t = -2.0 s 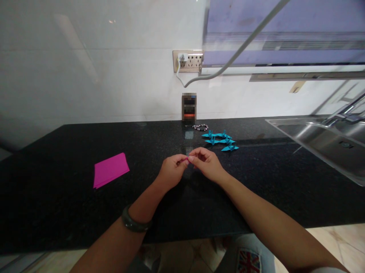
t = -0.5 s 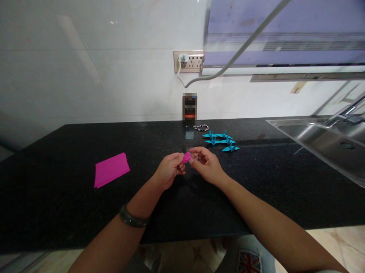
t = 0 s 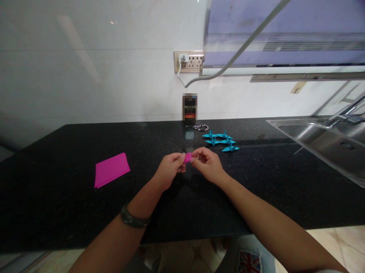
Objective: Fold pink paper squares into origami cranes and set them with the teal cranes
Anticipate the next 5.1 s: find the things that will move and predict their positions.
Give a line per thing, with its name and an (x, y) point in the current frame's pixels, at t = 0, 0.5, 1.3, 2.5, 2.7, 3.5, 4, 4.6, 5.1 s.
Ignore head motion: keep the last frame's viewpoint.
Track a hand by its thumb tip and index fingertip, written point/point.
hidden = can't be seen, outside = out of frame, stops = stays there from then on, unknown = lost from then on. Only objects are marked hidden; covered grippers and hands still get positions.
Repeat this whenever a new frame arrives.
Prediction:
left hand: (186, 155)/(188, 162) (193, 160)/(192, 152) (190, 162)/(192, 161) (191, 162)/(190, 158) (189, 158)/(188, 161) (187, 155)/(188, 160) (185, 153)/(185, 156) (192, 162)/(189, 168) (189, 158)/(184, 155)
right hand: (191, 160)/(192, 157) (193, 162)/(192, 162) (193, 160)/(192, 160) (189, 162)/(192, 166) (189, 163)/(191, 169) (190, 161)/(190, 170) (192, 157)/(190, 165) (190, 159)/(191, 160) (190, 159)/(194, 155)

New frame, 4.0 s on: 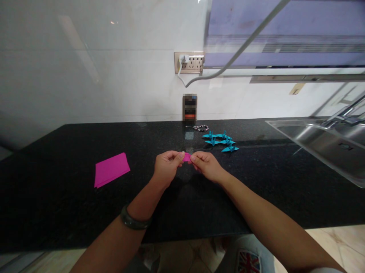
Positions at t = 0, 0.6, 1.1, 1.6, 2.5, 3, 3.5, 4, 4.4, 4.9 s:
left hand: (185, 153)/(185, 156) (193, 162)/(189, 168) (190, 158)/(185, 155) (191, 160)/(188, 153) (190, 159)/(189, 157) (190, 159)/(187, 153) (190, 159)/(189, 156) (192, 161)/(191, 155) (189, 157)/(188, 155) (191, 160)/(189, 151)
right hand: (192, 157)/(190, 165) (190, 159)/(191, 160) (190, 159)/(194, 155) (193, 158)/(193, 156) (195, 163)/(193, 162) (191, 159)/(191, 159) (190, 159)/(191, 162) (193, 156)/(190, 157) stops

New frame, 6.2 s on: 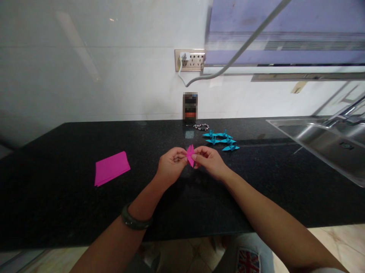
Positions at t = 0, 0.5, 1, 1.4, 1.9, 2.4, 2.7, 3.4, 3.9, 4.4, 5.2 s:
pink origami paper crane: (190, 156) (191, 156) (189, 156) (190, 158) (189, 157) (186, 163) stops
left hand: (190, 160)/(188, 156) (190, 158)/(189, 153) (191, 158)/(191, 160) (191, 159)/(190, 163) (190, 157)/(191, 156) (189, 154)/(194, 162) stops

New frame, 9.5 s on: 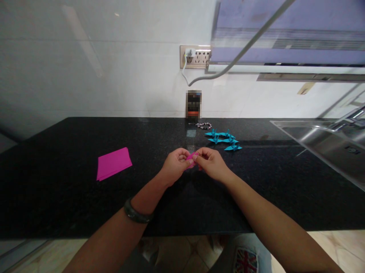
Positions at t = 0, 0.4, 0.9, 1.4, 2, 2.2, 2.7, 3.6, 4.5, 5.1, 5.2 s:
pink origami paper crane: (192, 158) (190, 160) (190, 163) (190, 165) (190, 164) (189, 163) (190, 161) (189, 160) stops
left hand: (197, 160)/(191, 158) (195, 157)/(192, 156) (195, 158)/(193, 159) (195, 159)/(195, 161) (195, 160)/(195, 160) (194, 157)/(194, 158) (195, 157)/(194, 158) (193, 155)/(192, 156) stops
right hand: (194, 157)/(194, 159) (201, 148)/(197, 153) (195, 157)/(194, 158) (198, 161)/(196, 160) (198, 159)/(196, 160) stops

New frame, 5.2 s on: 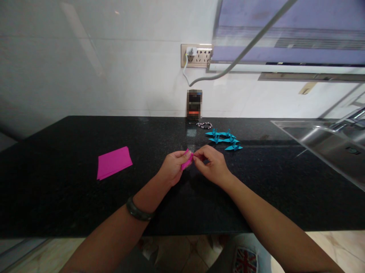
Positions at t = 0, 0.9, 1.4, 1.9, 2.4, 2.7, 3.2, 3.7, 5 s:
pink origami paper crane: (188, 159) (188, 159) (191, 160) (192, 158) (192, 159) (194, 159) (194, 159) (195, 157) (197, 155)
left hand: (193, 154)/(193, 156) (193, 154)/(192, 156) (197, 159)/(190, 150) (196, 157)/(190, 146) (196, 160)/(189, 144) (196, 160)/(193, 166) (194, 160)/(192, 166) (194, 158)/(194, 163) (194, 156)/(197, 162)
right hand: (196, 158)/(195, 159) (199, 157)/(196, 158) (195, 155)/(196, 159) (202, 145)/(198, 150) (195, 158)/(195, 156) (195, 159)/(196, 156) (198, 158)/(198, 165) (198, 156)/(199, 163) (200, 155)/(201, 162)

